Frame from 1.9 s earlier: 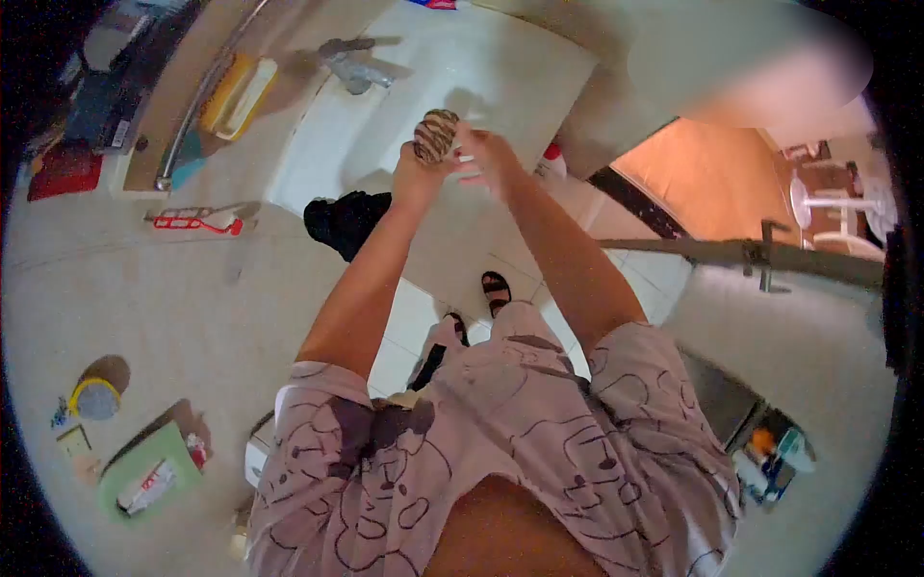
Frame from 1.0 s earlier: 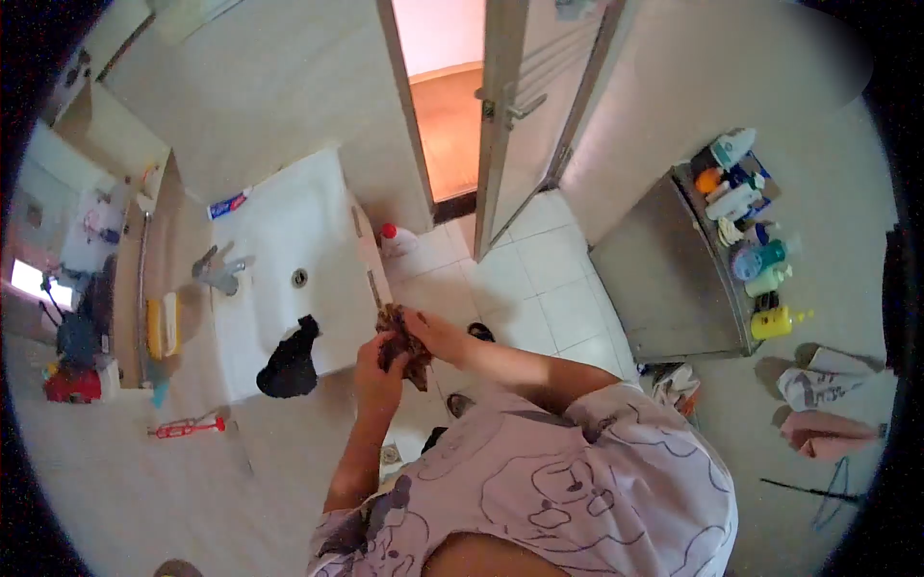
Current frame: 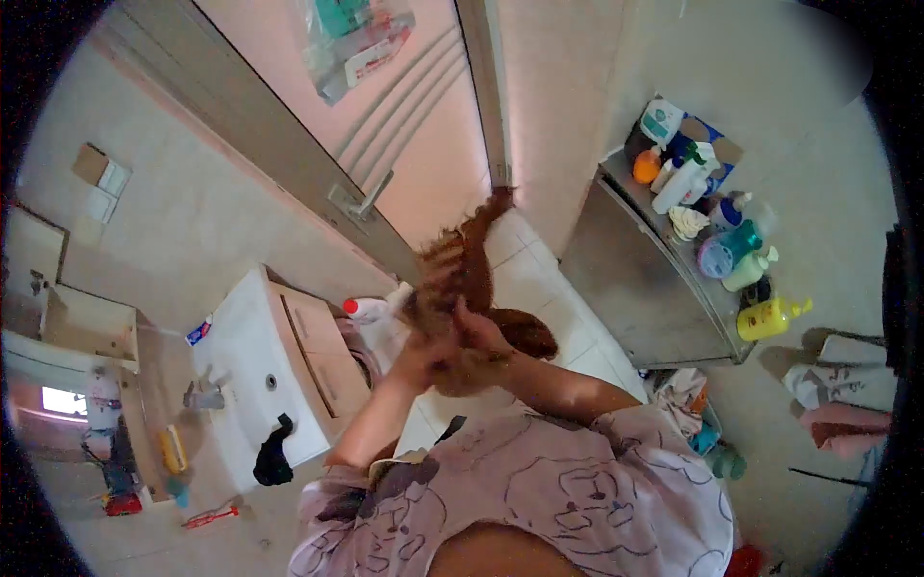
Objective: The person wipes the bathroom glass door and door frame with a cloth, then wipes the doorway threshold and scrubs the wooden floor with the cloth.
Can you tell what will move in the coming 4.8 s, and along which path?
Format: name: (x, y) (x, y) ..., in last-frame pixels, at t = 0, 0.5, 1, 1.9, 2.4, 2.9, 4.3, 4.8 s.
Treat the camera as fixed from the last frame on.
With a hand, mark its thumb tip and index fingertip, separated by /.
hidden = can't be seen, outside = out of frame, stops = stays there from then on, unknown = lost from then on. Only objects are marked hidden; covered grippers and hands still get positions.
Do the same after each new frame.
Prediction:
brown striped cloth: (465, 296) (478, 249) (431, 226) (293, 171) (391, 53) (511, 63) (681, 94) (625, 210)
frosted glass door: (368, 108) (368, 108) (368, 108) (368, 32) outside (507, 32) (588, 103) (571, 111)
left hand: (424, 314)/(443, 297) (451, 231)/(456, 212) (442, 210)/(431, 192) (335, 207)/(320, 189) (399, 226)/(393, 215) (454, 223)/(445, 202) (560, 265)/(564, 245) (518, 289)/(521, 277)
right hand: (456, 306)/(420, 327) (466, 249)/(469, 216) (446, 223)/(424, 218) (272, 151)/(269, 104) (361, 92)/(381, 38) (465, 86)/(487, 37) (724, 53)/(703, 31) (627, 189)/(626, 180)

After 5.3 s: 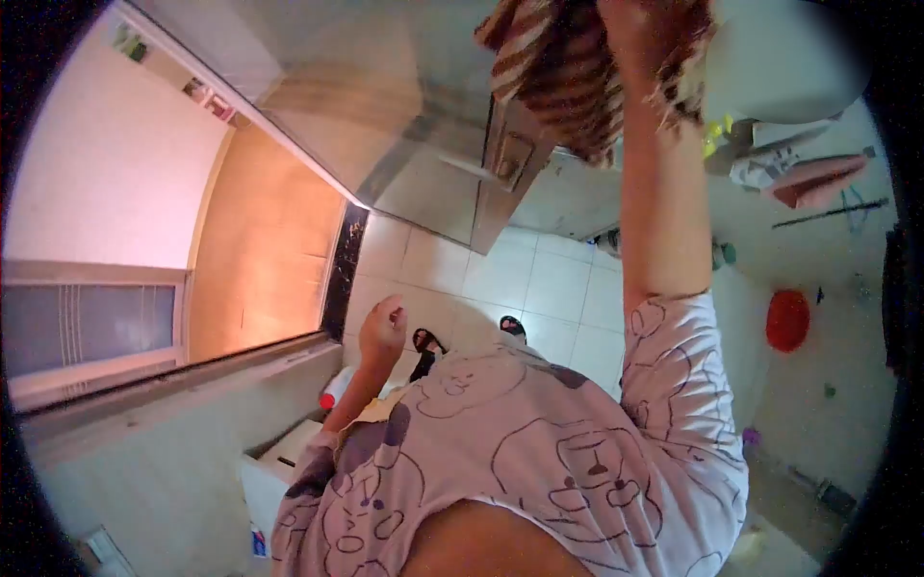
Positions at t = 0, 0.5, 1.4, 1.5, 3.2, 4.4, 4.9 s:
brown striped cloth: (585, 69) (567, 86) (607, 51) (641, 18) outside outside hidden
frosted glass door: (375, 94) (375, 94) (358, 28) (358, 21) outside outside outside
left hand: (402, 312)/(398, 298) (387, 287)/(387, 273) (470, 173)/(481, 152) (474, 169)/(486, 148) (483, 150)/(507, 125) (492, 163)/(505, 129) (490, 174)/(502, 138)
right hand: outside (577, 58)/(582, 48) (597, 30)/(612, 14) outside unknown

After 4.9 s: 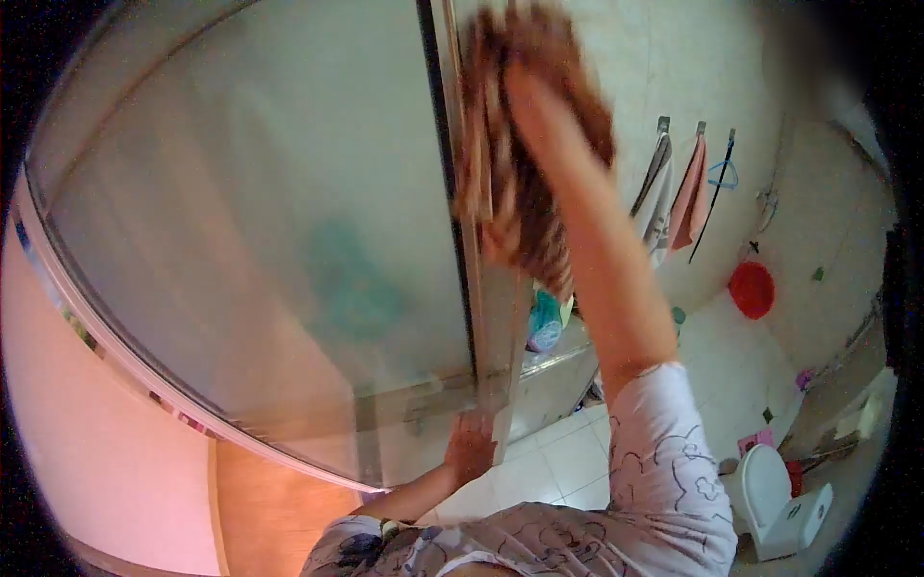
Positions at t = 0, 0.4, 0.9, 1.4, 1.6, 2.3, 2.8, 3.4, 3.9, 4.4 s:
brown striped cloth: (527, 144) (527, 173) (521, 358) (527, 397) (519, 382) (521, 424) (514, 418) (509, 424) (501, 450) (485, 427)
frosted glass door: (289, 245) (280, 259) (279, 293) (294, 316) (304, 323) (304, 358) (288, 368) (318, 378) (395, 418) (392, 416)
left hand: (495, 443)/(488, 415) (493, 448)/(488, 412) (494, 448)/(489, 419) (492, 453)/(492, 425) (485, 449)/(490, 427) (487, 426)/(491, 414) (483, 426)/(488, 414) (474, 422)/(476, 411) (478, 415)/(473, 403) (485, 407)/(480, 397)
right hand: (488, 116)/(494, 91) (498, 146)/(505, 122) (509, 341)/(510, 323) (513, 386)/(513, 373) (513, 382)/(515, 371) (501, 420)/(510, 414) (485, 420)/(484, 409) (483, 424)/(490, 415) (483, 448)/(487, 442) (465, 425)/(472, 416)

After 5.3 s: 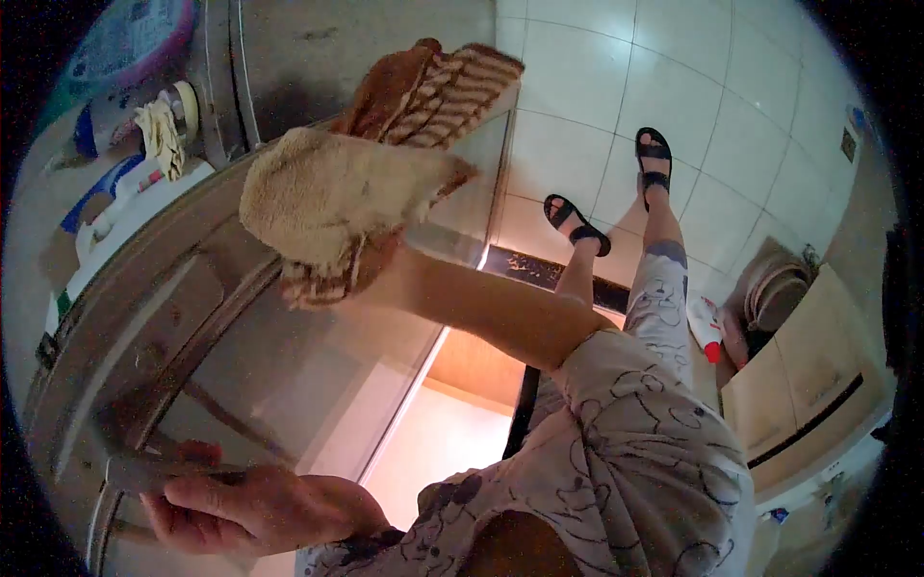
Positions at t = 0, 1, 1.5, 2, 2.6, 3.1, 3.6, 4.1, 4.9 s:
brown striped cloth: (361, 173) (472, 85) (487, 83) (510, 71) (444, 74) (507, 78) (530, 133) (522, 159) (507, 302)
frosted glass door: (296, 368) (404, 186) stops
left hand: (164, 479)/(148, 468) (385, 389)/(373, 386) (562, 210)/(562, 196) (575, 177)/(570, 165) (585, 176)/(580, 167) (578, 183)/(573, 174) (542, 163)/(524, 151) (559, 201)/(531, 182) (523, 298)/(510, 291)
right hand: (301, 285)/(280, 256) (459, 108)/(450, 101) (474, 110)/(463, 101) (504, 93)/(494, 82) (442, 93)/(425, 90) (495, 88)/(486, 80) (524, 143)/(505, 125) (507, 152)/(496, 153) (512, 246)/(497, 235)

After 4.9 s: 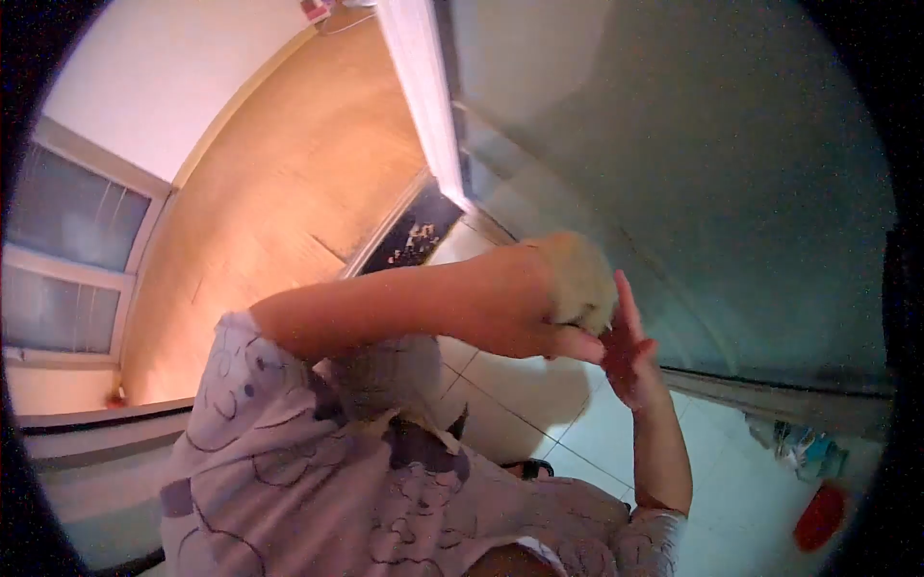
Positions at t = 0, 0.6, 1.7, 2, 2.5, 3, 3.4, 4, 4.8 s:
brown striped cloth: (577, 281) (392, 194) (345, 221) (573, 230) (458, 156) outside (448, 161) (487, 214) (605, 315)
left hand: (599, 340)/(610, 306) (395, 171)/(422, 177) (394, 249)/(402, 238) (411, 240)/(417, 235) (424, 284)/(431, 279) (431, 283)/(436, 281) (423, 301)/(428, 299) (430, 324)/(434, 321) (437, 320)/(443, 311)
right hand: (646, 332)/(609, 284) (415, 157)/(414, 154) (342, 238)/(335, 209) (480, 227)/(497, 189) (455, 187)/(444, 158) outside (439, 173)/(441, 154) (476, 229)/(469, 206) (595, 327)/(594, 311)

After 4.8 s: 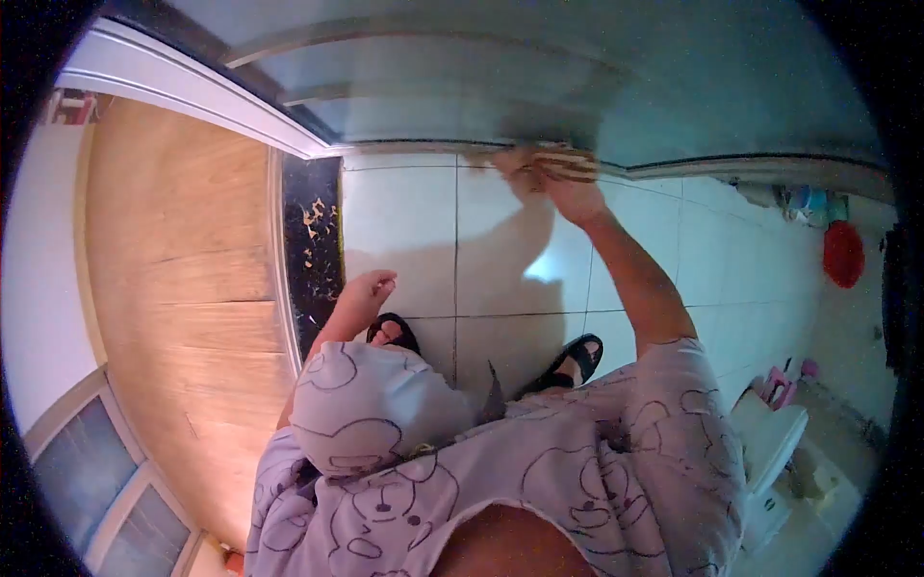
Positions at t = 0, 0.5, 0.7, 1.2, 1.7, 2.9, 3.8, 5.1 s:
brown striped cloth: (549, 164) (610, 178) (602, 175) (438, 155) (622, 174) (376, 159) (376, 211) (345, 290)
left hand: (389, 285)/(387, 271) (298, 128)/(220, 112) (297, 114)/(215, 101) (300, 112)/(218, 103) (294, 122)/(223, 100) (273, 147)/(218, 104) (297, 230)/(276, 187) (375, 318)/(319, 278)
right hand: (545, 182)/(534, 166) (618, 178)/(631, 176) (630, 169)/(629, 161) (482, 141)/(477, 135) (640, 173)/(632, 156) (414, 126)/(404, 118) (418, 148)/(358, 147) (353, 255)/(346, 254)

